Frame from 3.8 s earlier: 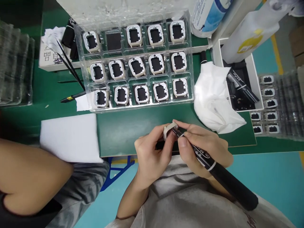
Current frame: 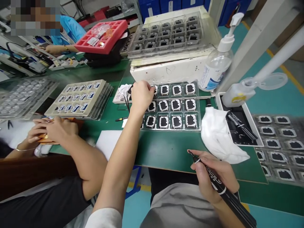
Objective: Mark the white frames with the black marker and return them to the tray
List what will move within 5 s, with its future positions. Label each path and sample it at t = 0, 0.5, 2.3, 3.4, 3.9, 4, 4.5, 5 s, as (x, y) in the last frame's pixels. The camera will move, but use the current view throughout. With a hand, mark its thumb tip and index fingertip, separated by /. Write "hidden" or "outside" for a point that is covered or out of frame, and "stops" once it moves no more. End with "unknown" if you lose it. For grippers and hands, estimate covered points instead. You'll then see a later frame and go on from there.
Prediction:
black marker: (222, 190) (222, 191) hidden hidden hidden hidden (201, 177) (198, 174)
white square frame: (164, 90) (164, 90) (170, 138) (172, 137) (164, 139) (164, 140) (170, 145) (171, 146)
left hand: (152, 88)/(151, 92) (163, 90)/(161, 90) (176, 140)/(174, 134) (177, 139)/(172, 132) (169, 136)/(166, 135) (168, 136)/(168, 136) (173, 143)/(174, 143) (172, 146)/(175, 145)

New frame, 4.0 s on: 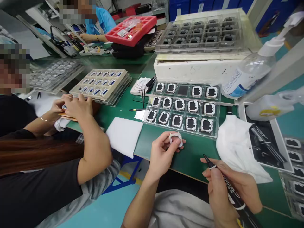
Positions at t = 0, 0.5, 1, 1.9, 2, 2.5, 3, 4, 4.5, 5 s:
black marker: hidden (215, 187) (211, 183) (212, 183) (211, 181) (212, 182) (208, 185) (213, 182) stops
white square frame: (176, 139) (180, 145) (181, 147) (182, 147) stops
left hand: (182, 136)/(180, 137) (184, 145)/(185, 145) (182, 148)/(186, 147) (183, 149)/(185, 148) (182, 149)/(186, 148) (182, 149)/(186, 150) (182, 149)/(185, 150) (186, 150)/(187, 151) (184, 149)/(187, 151) (184, 150)/(186, 150)

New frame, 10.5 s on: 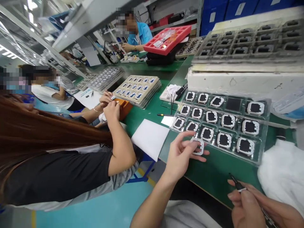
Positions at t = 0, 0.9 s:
white square frame: (197, 146) (206, 166)
left hand: (203, 139)/(196, 134) (210, 169)/(212, 171)

